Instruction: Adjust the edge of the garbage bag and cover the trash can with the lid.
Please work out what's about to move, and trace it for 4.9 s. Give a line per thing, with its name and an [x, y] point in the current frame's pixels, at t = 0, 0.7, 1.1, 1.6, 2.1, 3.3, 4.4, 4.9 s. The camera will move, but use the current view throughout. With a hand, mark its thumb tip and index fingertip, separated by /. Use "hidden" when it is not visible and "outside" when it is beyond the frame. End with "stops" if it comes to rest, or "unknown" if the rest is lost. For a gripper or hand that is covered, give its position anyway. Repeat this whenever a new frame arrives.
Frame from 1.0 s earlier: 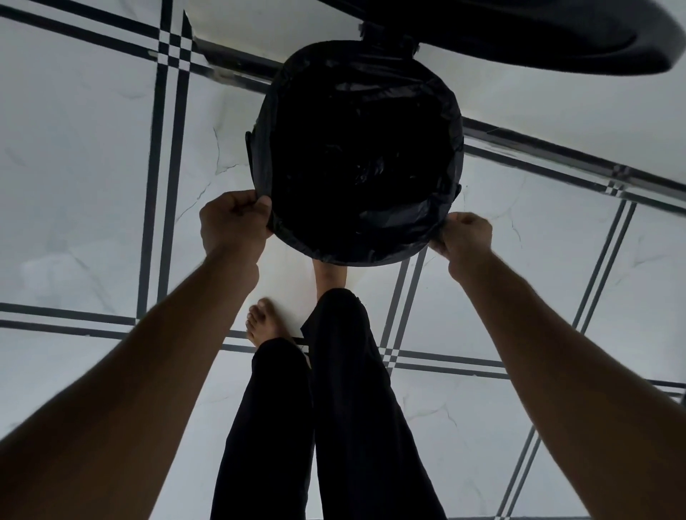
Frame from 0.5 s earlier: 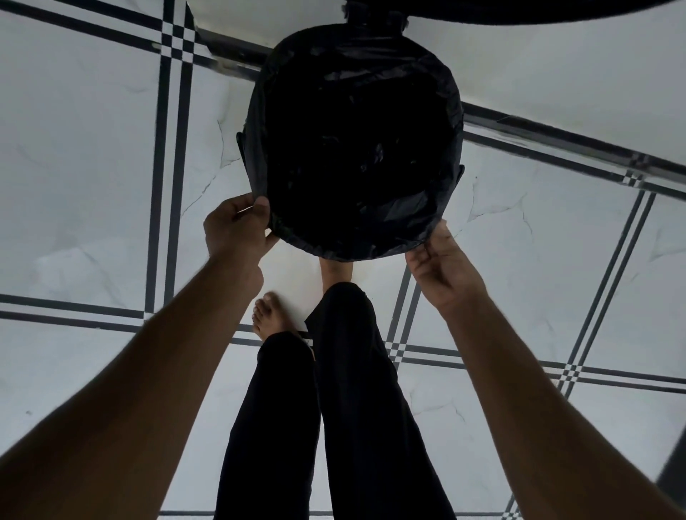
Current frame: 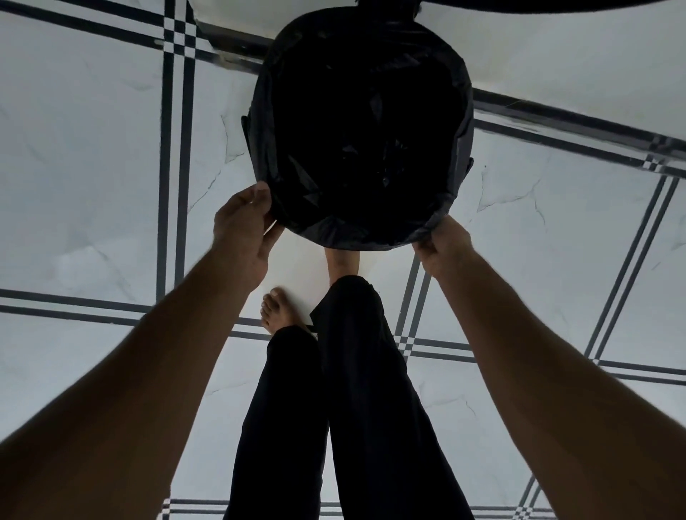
black garbage bag: [361, 130] [361, 131] [362, 129] [387, 130] [383, 127] [363, 129] [366, 133] [367, 135]
left hand: [266, 187]/[275, 184] [229, 177]/[280, 192] [237, 172]/[282, 186] [237, 170]/[283, 187] [245, 168]/[287, 185] [227, 183]/[281, 198] [258, 72]/[261, 79] [298, 9]/[296, 43]
right hand: [422, 219]/[420, 212] [489, 208]/[429, 204] [503, 188]/[475, 193] [318, 167]/[331, 140] [343, 182]/[363, 153] [480, 190]/[438, 196] [460, 108]/[452, 106] [443, 50]/[440, 36]

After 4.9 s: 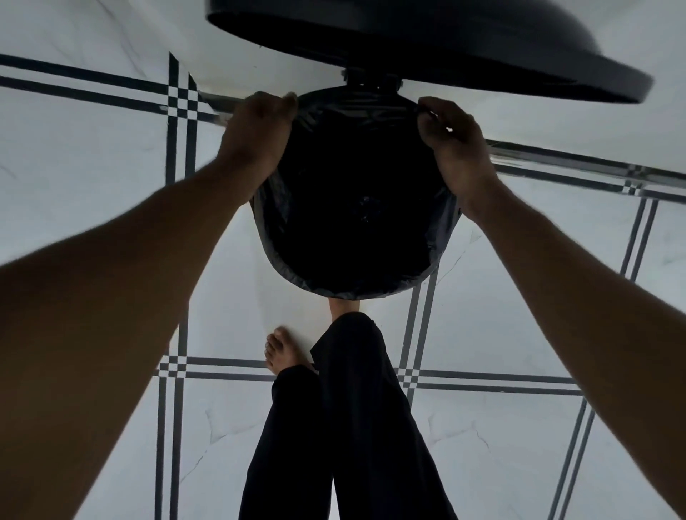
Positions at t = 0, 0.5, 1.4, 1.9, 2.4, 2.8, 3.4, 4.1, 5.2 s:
left hand: [291, 94]/[291, 122] [267, 121]/[270, 149] [263, 262]/[284, 263] [258, 255]/[288, 256] [257, 259]/[285, 259] [253, 256]/[284, 258] [253, 255]/[286, 258] [249, 251]/[292, 254] [171, 161]/[185, 164]
right hand: [423, 119]/[420, 106] [409, 107]/[404, 108] [416, 264]/[402, 263] [439, 273]/[398, 269] [425, 262]/[428, 255] [438, 257]/[429, 239] [434, 235]/[434, 244] [461, 240]/[430, 241] [535, 200]/[515, 201]

